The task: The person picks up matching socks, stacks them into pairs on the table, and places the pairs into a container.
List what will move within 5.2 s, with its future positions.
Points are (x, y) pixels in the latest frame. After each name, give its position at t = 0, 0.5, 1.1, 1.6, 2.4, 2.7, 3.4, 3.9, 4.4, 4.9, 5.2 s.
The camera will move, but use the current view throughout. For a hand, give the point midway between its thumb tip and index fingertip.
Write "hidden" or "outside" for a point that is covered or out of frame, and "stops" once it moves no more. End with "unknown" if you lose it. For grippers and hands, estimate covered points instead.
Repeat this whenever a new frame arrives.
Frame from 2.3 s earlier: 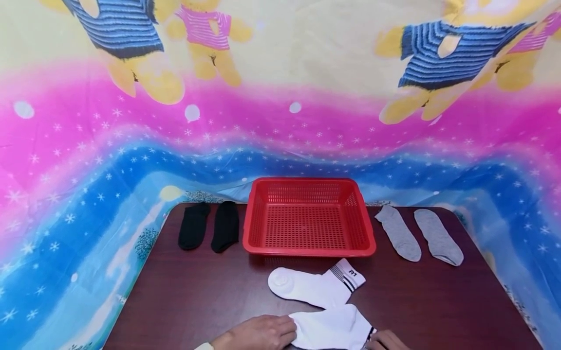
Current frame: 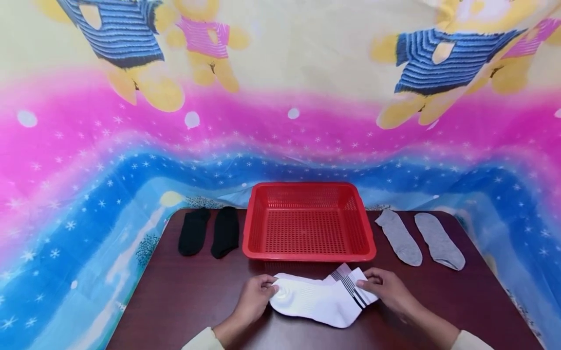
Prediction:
white sock with black stripes: (323, 301) (319, 295) (318, 295) (318, 295) (320, 299) (320, 299) (319, 303) (320, 304) (322, 305) (322, 290) (321, 275)
left hand: (282, 287) (280, 278) (277, 279) (277, 278) (287, 289) (288, 292) (290, 293) (286, 290) (281, 293) (277, 272) (272, 254)
right hand: (360, 282) (357, 271) (353, 272) (353, 269) (353, 275) (353, 275) (356, 286) (360, 294) (365, 289) (370, 274) (369, 256)

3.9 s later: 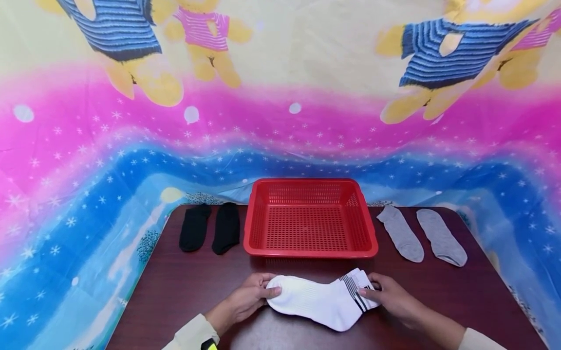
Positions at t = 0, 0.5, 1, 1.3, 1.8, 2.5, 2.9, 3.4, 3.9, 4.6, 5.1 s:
white sock with black stripes: (322, 301) (323, 302) (323, 288) (323, 273) (313, 234) (306, 215) (307, 216) (308, 225) stops
left hand: (288, 287) (283, 290) (279, 269) (274, 251) (269, 220) (269, 206) (276, 209) (280, 210) (279, 217) (280, 228) (266, 239)
right hand: (362, 290) (367, 286) (372, 272) (372, 254) (362, 217) (347, 199) (345, 202) (342, 212) (339, 213) (342, 209) (378, 217)

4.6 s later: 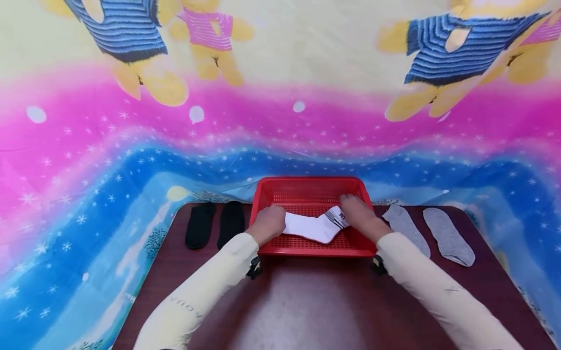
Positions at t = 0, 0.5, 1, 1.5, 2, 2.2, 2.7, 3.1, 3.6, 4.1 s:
gray ankle sock: (408, 228) (408, 228) (408, 228) (401, 223) (400, 224) (400, 224) (397, 241) (395, 262) (385, 275) (389, 277)
left hand: (284, 227) (270, 237) (269, 247) (263, 251) (263, 251) (263, 251) (263, 251) (263, 250) (296, 261) (354, 280)
right hand: (346, 207) (383, 216) (411, 254) (421, 266) (422, 260) (420, 260) (402, 276) (380, 291) (382, 278) (412, 258)

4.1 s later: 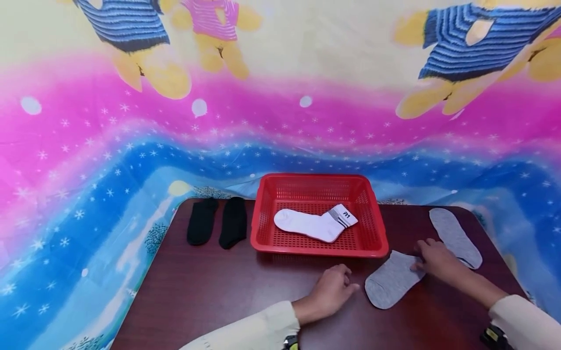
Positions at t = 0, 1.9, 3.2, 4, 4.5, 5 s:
gray ankle sock: (394, 279) (393, 274) (372, 289) (329, 286) (323, 285) (320, 285)
left hand: (358, 282) (376, 282) (342, 286) (300, 279) (294, 279) (292, 279)
right hand: (418, 260) (411, 269) (402, 284) (358, 283) (351, 281) (349, 282)

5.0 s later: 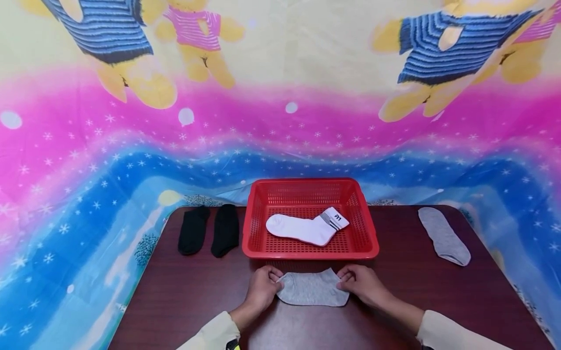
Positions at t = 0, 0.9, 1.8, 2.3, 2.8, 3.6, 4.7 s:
gray ankle sock: (444, 236) (444, 236) (444, 236) (444, 236) (436, 229) (438, 229) (432, 240)
left hand: (284, 284) (283, 276) (280, 282) (272, 258) (265, 252) stops
right hand: (341, 285) (342, 276) (363, 272) (431, 248) (454, 253) (459, 256) (435, 265)

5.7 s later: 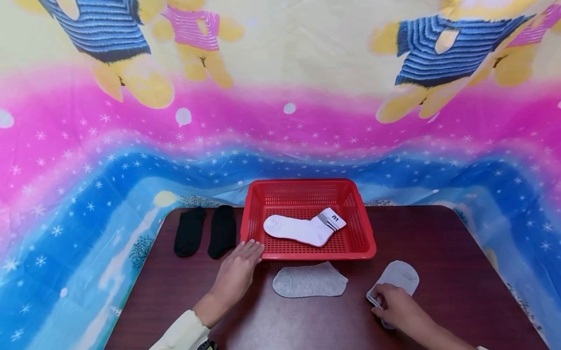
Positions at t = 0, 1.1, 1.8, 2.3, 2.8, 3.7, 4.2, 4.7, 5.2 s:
gray ankle sock: (396, 281) (381, 301) (388, 295) (390, 300) (373, 304) (315, 319) (311, 322) (311, 320) (319, 320)
left hand: (264, 254) (330, 300) (368, 298) (369, 314) (353, 313) (286, 317) (281, 319) (285, 314) (320, 318)
right hand: (376, 308) (401, 275) (403, 278) (401, 279) (398, 289) (353, 322) (349, 323) (343, 319) (327, 311)

